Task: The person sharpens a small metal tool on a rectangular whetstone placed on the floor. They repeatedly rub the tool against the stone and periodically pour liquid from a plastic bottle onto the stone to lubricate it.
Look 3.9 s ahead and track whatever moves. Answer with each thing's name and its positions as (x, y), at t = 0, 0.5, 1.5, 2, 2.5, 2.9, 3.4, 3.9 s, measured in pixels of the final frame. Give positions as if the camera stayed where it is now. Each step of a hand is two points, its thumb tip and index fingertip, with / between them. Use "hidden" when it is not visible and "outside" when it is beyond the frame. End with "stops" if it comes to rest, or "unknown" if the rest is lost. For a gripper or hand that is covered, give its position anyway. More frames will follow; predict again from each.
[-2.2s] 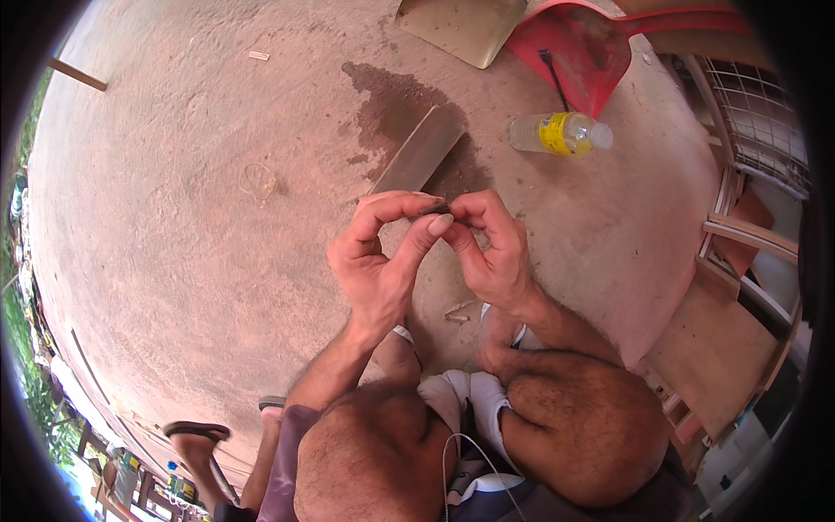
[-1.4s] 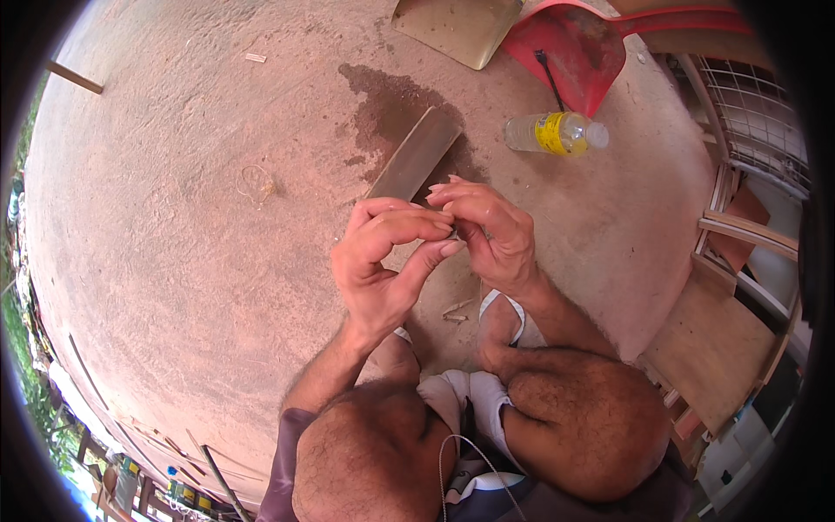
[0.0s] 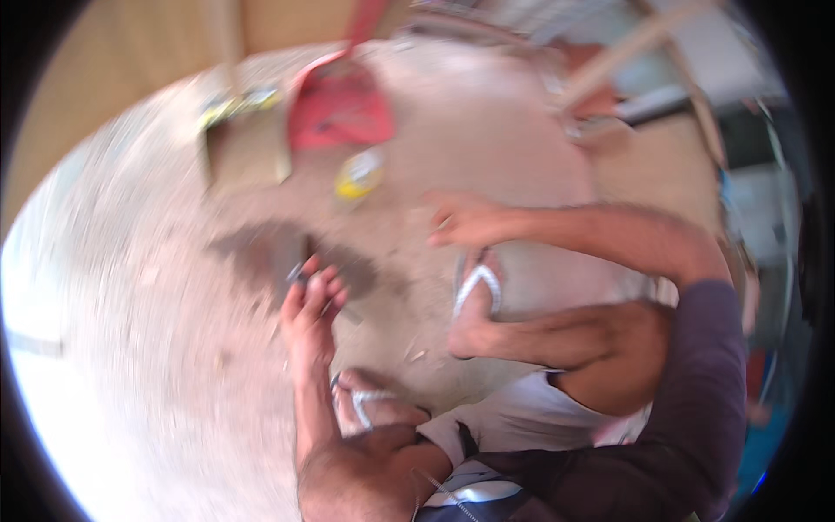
small dark metal chisel: (317, 292) (292, 326) (290, 316) (292, 311) (295, 316) (291, 316) (286, 316) (268, 321)
clear plastic bottle with yellow label: (357, 177) (339, 201) (390, 319) (390, 326) (387, 320) (383, 321) (388, 323) (392, 319)
left hand: (307, 284)/(305, 267) (281, 318)/(282, 302) (284, 314)/(286, 308) (287, 310)/(286, 299) (291, 308)/(282, 296) (292, 310)/(283, 299) (289, 306)/(279, 311) (298, 313)/(259, 312)
right hand: (417, 251)/(406, 207) (338, 234)/(333, 192) (381, 323)/(387, 314) (385, 333)/(388, 315) (386, 329)/(382, 308) (383, 329)/(379, 307) (384, 328)/(382, 307) (385, 323)/(386, 304)

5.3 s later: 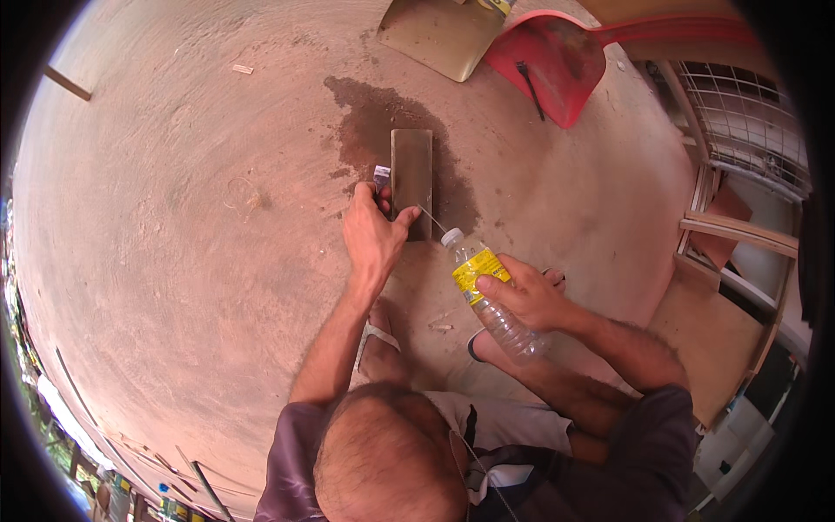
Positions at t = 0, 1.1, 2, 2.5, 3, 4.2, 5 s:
small dark metal chisel: (381, 193) (371, 177) (395, 225) (410, 230) (431, 204) (419, 221) (414, 170)
clear plastic bottle with yellow label: (493, 290) (500, 277) (549, 151) (549, 134) stops
rectangular grey-brown whetstone: (412, 183) (442, 160) stops
left hand: (415, 212)/(382, 203) (420, 197)/(365, 175) (413, 227)/(398, 219) (417, 221)/(401, 219) (412, 207)/(408, 204) (405, 247)/(418, 200) (398, 224)/(413, 163)
right hand: (480, 280)/(485, 277) (487, 279)/(493, 267) (529, 169)/(558, 139) (539, 158)/(561, 133) (438, 223)/(435, 213) (414, 241)/(415, 217) (408, 199)/(409, 177)

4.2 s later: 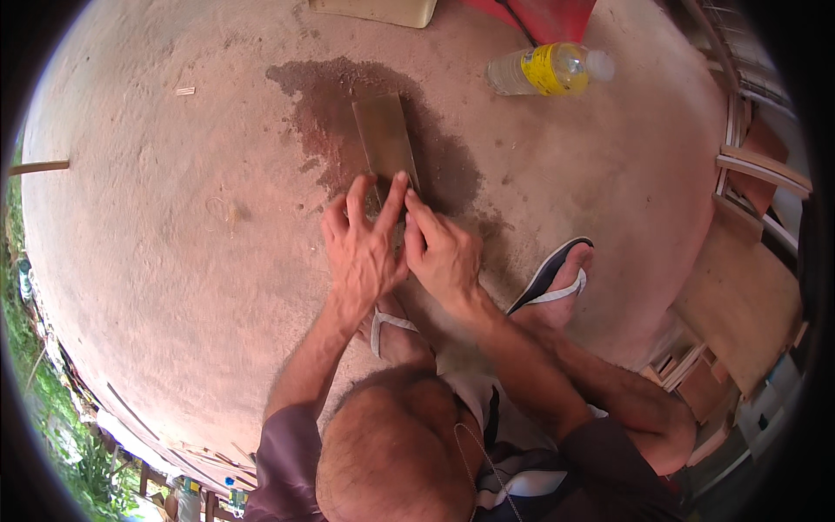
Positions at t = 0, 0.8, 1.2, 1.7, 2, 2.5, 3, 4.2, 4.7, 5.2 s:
small dark metal chisel: (412, 196) (396, 140) (388, 138) (406, 191) (379, 121) (397, 158) (406, 186) (375, 113) (372, 123) (382, 160)
left hand: (403, 226)/(405, 174) (392, 202)/(390, 133) (392, 206)/(385, 134) (396, 236)/(396, 166) (386, 191)/(378, 119) (395, 211)/(390, 140) (403, 237)/(399, 160) (370, 168)/(368, 91) (370, 192)/(367, 119) (384, 211)/(378, 140)
right hand: (412, 218)/(407, 191) (396, 173)/(392, 149) (388, 164)/(387, 129) (402, 209)/(401, 180) (388, 168)/(385, 143) (395, 186)/(392, 161) (403, 205)/(401, 181) (377, 149)/(375, 125) (373, 169)/(370, 141) (381, 190)/(381, 160)

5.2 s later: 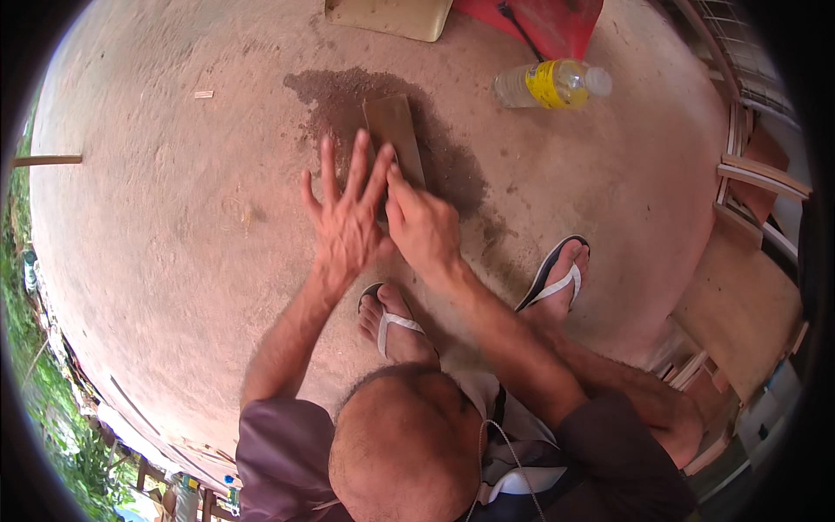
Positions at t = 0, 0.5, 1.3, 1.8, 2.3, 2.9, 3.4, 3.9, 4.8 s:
small dark metal chisel: (394, 167) (416, 207) (399, 143) (406, 201) (416, 215) (393, 128) (410, 200) (418, 222) (415, 204)
left hand: (395, 215)/(390, 148) (402, 249)/(407, 179) (401, 194)/(396, 127) (350, 180)/(353, 105) (508, 124)/(544, 55) (435, 56)/(444, 9) (393, 222)/(403, 163) (410, 257)/(413, 192) (418, 237)/(405, 171)
right hand: (393, 195)/(393, 167) (409, 221)/(410, 194) (399, 176)/(399, 156) (402, 212)/(402, 179) (407, 224)/(408, 197) (393, 170)/(391, 143) (403, 212)/(402, 186) (410, 230)/(412, 202) (410, 214)/(409, 190)

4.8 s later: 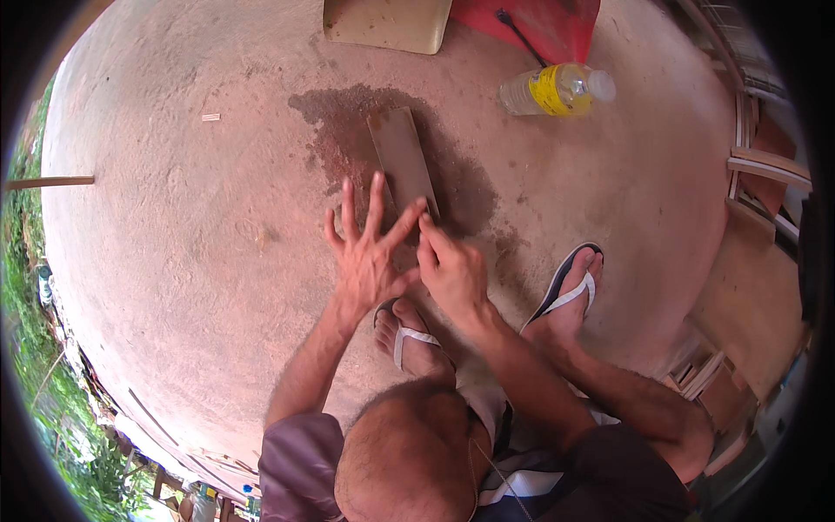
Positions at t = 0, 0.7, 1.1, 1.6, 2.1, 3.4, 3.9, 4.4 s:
small dark metal chisel: (427, 219) (433, 118) (439, 184) (443, 203) (444, 215) (443, 217) (460, 112) (509, 155)
rectangular grey-brown whetstone: (403, 166) (403, 166) (403, 166) (403, 166) (403, 166) (403, 166) (394, 160) (424, 177)
left hand: (430, 251)/(415, 188) (390, 168)/(339, 94) (422, 237)/(394, 193) (449, 248)/(423, 196) (460, 264)/(423, 213) (453, 260)/(420, 207) (445, 181)/(365, 143) (407, 201)/(414, 143)
right hand: (421, 230)/(420, 206) (436, 136)/(433, 119) (446, 186)/(448, 183) (444, 190)/(451, 188) (447, 203)/(452, 203) (447, 204)/(450, 203) (466, 107)/(468, 112) (503, 157)/(495, 161)

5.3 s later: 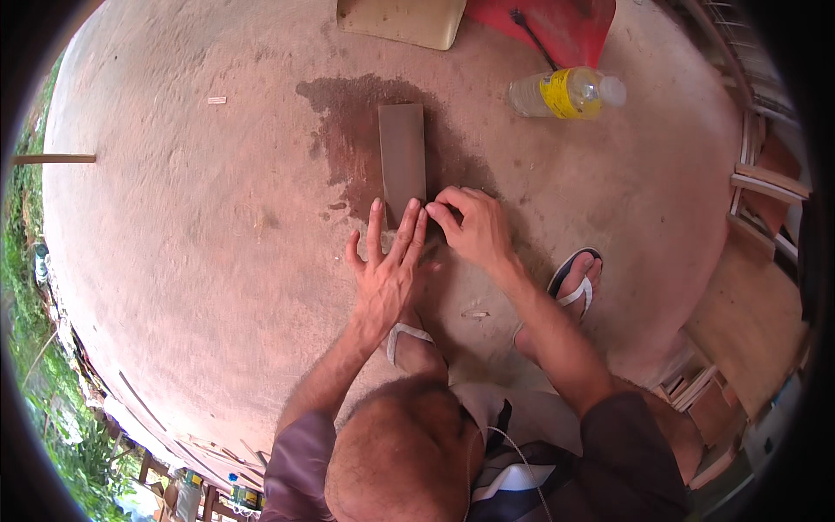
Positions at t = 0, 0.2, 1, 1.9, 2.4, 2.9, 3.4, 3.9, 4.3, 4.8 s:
small dark metal chisel: (429, 209) (424, 175) (468, 211) (416, 135) (416, 131) (416, 141) (423, 186) (475, 135) (446, 206) (445, 236)
left hand: (431, 261)/(421, 213) (439, 226)/(412, 172) (397, 231)/(369, 192) (441, 199)/(405, 138) (448, 208)/(407, 140) (452, 219)/(405, 154) (454, 255)/(411, 190) (429, 202)/(376, 149) (439, 183)/(425, 164) (411, 174)/(427, 190)
right hand: (430, 205)/(441, 204) (425, 172)/(437, 174) (468, 211)/(465, 191) (448, 171)/(414, 134) (448, 168)/(414, 131) (458, 179)/(416, 153) (460, 205)/(418, 186) (474, 142)/(457, 113) (459, 199)/(435, 195) (453, 226)/(432, 221)

